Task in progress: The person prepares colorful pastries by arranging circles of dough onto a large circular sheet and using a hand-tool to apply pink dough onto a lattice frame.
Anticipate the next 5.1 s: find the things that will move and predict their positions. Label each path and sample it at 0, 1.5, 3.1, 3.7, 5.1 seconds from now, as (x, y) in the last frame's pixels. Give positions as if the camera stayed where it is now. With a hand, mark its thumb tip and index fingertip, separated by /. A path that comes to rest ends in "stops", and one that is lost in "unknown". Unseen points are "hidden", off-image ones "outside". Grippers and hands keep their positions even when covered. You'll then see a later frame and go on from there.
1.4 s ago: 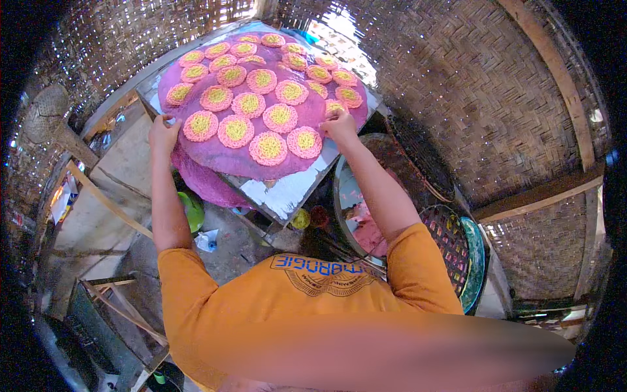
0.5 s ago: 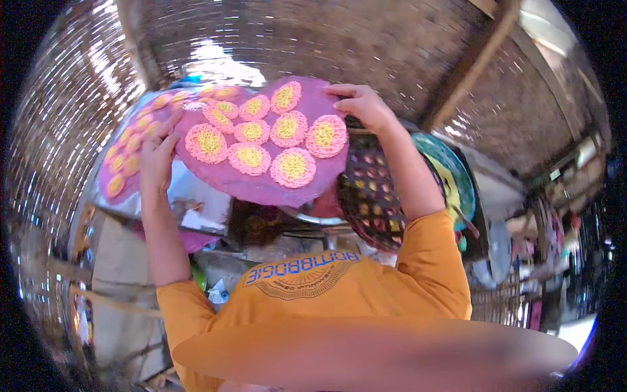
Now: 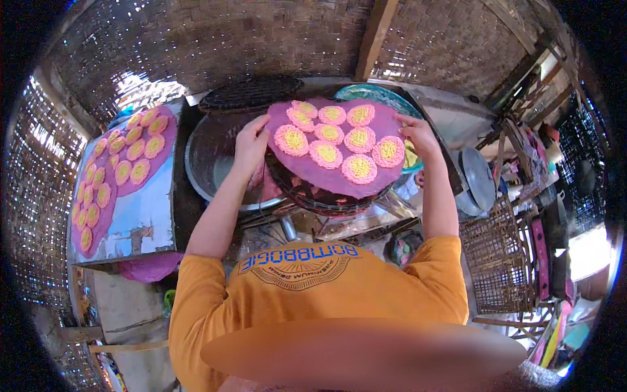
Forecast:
yellow plastic cup: hidden (217, 236) (335, 190) stops
blue plastic cup: hidden hidden (317, 180) (383, 143) hidden
pink plastic cup: hidden hidden hidden (290, 155) (323, 95)
left hand: (266, 130)/(266, 117) (233, 235)/(206, 228) (318, 200)/(314, 150) (292, 165)/(270, 124) (260, 130)/(226, 113)
right hand: (401, 132)/(393, 118) (366, 156)/(361, 141) (322, 197)/(322, 154) (379, 150)/(389, 124) (316, 102)/(326, 92)

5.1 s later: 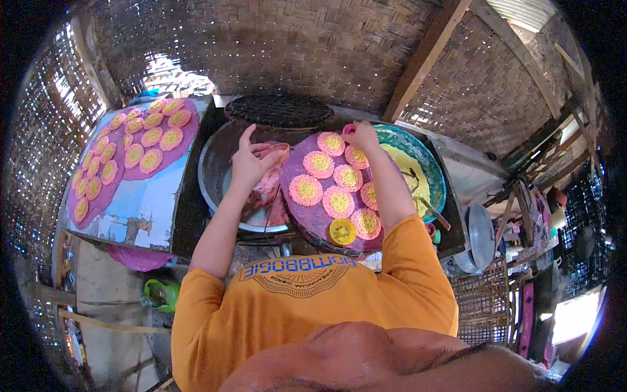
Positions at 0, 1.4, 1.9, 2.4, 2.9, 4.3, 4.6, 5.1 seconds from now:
black woven lattice tray: (279, 111) (280, 111) (300, 71) (360, 179) (350, 188) (352, 153) stops
translucent red plastic cup: (273, 154) (291, 164) (291, 164) hidden hidden hidden hidden hidden
left hand: (283, 154)/(252, 127) (264, 99)/(264, 100) (242, 94)/(242, 86) (282, 171)/(287, 152) (289, 185)/(285, 165) (76, 218)/(75, 225) stops
right hand: (342, 136)/(353, 128) (431, 203)/(441, 184) (434, 202)/(439, 185) (433, 193)/(433, 184) (410, 201)/(417, 195) (149, 134)/(152, 131) (131, 130)/(136, 126) (127, 135)/(136, 124)

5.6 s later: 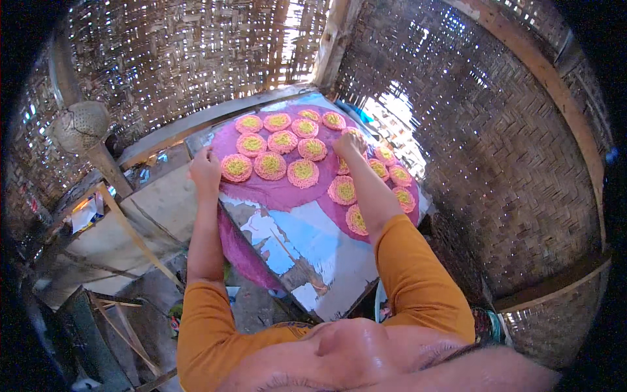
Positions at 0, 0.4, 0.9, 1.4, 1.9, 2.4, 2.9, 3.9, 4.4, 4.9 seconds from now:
purple round sheet with dough circles: (276, 155) (274, 153) (351, 189) (476, 320) (452, 353) stops
bright pink-red plastic cup: (354, 313) (354, 313) (354, 313) (354, 313) (354, 313) (354, 313) (336, 294) (425, 385) (457, 388) outside
yellow plastic cup: hidden hidden hidden hidden hidden hidden hidden hidden (431, 377) (452, 386)
left hand: (212, 154)/(210, 147) (211, 150)/(213, 143) (273, 131)/(281, 123) (483, 268)/(488, 262) (444, 314)/(447, 305) (366, 320)/(364, 311) (333, 309)/(332, 281) (402, 389)/(428, 368) (416, 389)/(439, 361) (435, 391)/(468, 367)
right hand: (337, 140)/(345, 138) (329, 115)/(328, 115) (439, 164)/(441, 156) (526, 329)/(529, 325) (473, 381)/(474, 380) (483, 384)/(485, 382) unknown

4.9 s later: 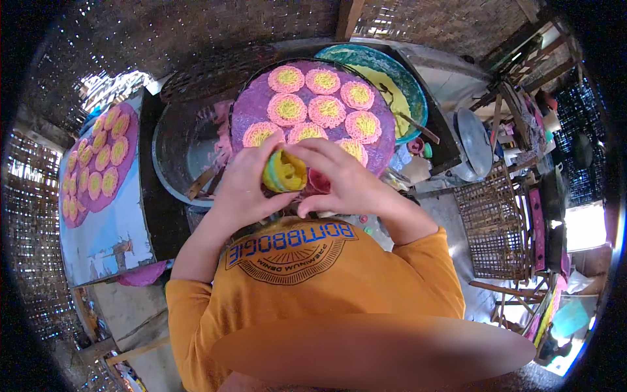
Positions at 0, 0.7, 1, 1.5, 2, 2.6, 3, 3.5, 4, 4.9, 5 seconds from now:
brown woven lattice tray: (218, 74) (218, 74) (218, 74) (218, 74) (218, 74) (218, 74) (199, 48) (291, 81) (307, 122) (256, 108) (256, 108)
yellow plastic cup: (289, 170) (387, 102) hidden hidden hidden (380, 106) (380, 106) hidden hidden hidden hidden
green plastic cup: (273, 173) (274, 139) (286, 116) (299, 48) (305, 57) (307, 60) (307, 60) (307, 60) hidden hidden hidden
yellow plastic cup: (266, 177) (255, 145) (271, 121) (233, 83) (246, 105) (247, 105) (247, 105) (247, 105) (247, 105) hidden hidden
left hand: (290, 192)/(274, 131) (283, 163)/(261, 99) (297, 136)/(278, 76) (251, 90)/(216, 58) (259, 119)/(235, 76) (196, 85)/(201, 86) (174, 75)/(176, 74) (185, 118)/(184, 88) (223, 145)/(217, 116) (85, 205)/(89, 202) (86, 206)/(91, 205)
right hand: (304, 199)/(297, 145) (375, 115)/(390, 91) (335, 108)/(341, 68) (288, 53)/(301, 39) (295, 68)/(310, 48) (327, 47)/(336, 35) (401, 70)/(395, 62) (427, 85)/(416, 76) (397, 117)/(401, 105) (182, 58)/(182, 42) (146, 75)/(150, 63)

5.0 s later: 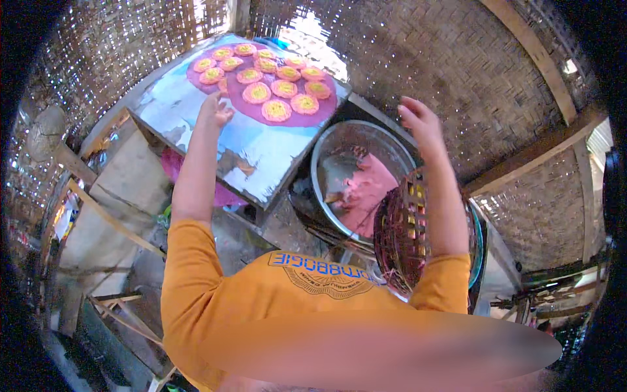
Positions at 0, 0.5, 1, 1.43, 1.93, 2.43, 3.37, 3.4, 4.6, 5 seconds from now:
purple round sheet with dough circles: (284, 92) (282, 95) (283, 100) (284, 89) (374, 114) (454, 220) (432, 232) (431, 232) (432, 231) (439, 237)
left hand: (223, 92)/(224, 96) (236, 97)/(235, 94) (239, 104)/(236, 98) (242, 93)/(238, 80) (320, 86)/(324, 69) (424, 193)/(430, 177) (399, 229)/(406, 208) (399, 229)/(406, 208) (386, 225)/(392, 204) (354, 203)/(355, 177)
right hand: (400, 108)/(402, 100) (333, 90)/(335, 91) (333, 85)/(337, 84) (326, 67)/(326, 61) (433, 106)/(430, 92) (489, 227)/(492, 214) (478, 243)/(475, 239) (478, 242)/(475, 238) (475, 234)/(475, 230) unknown

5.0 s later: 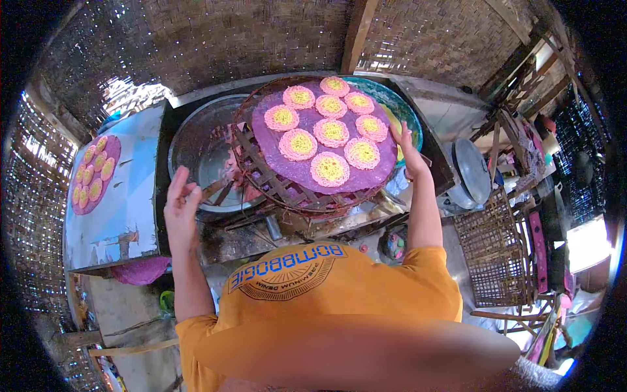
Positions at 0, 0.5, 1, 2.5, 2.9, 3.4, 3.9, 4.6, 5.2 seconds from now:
purple round sheet with dough circles: (327, 135) (327, 135) (328, 133) (315, 129) stops
purple round sheet with dough circles: (95, 173) (95, 173) (95, 173) (100, 172) (138, 206) (135, 212) (130, 180) (309, 133) (306, 139)
left hand: (196, 192)/(183, 172) (161, 196)/(151, 180) (145, 203)/(135, 188) (110, 190)/(108, 190) (96, 229)/(100, 225) (93, 230)/(92, 238) (78, 167)/(81, 165) (254, 81)/(250, 79) (251, 95)/(245, 90)

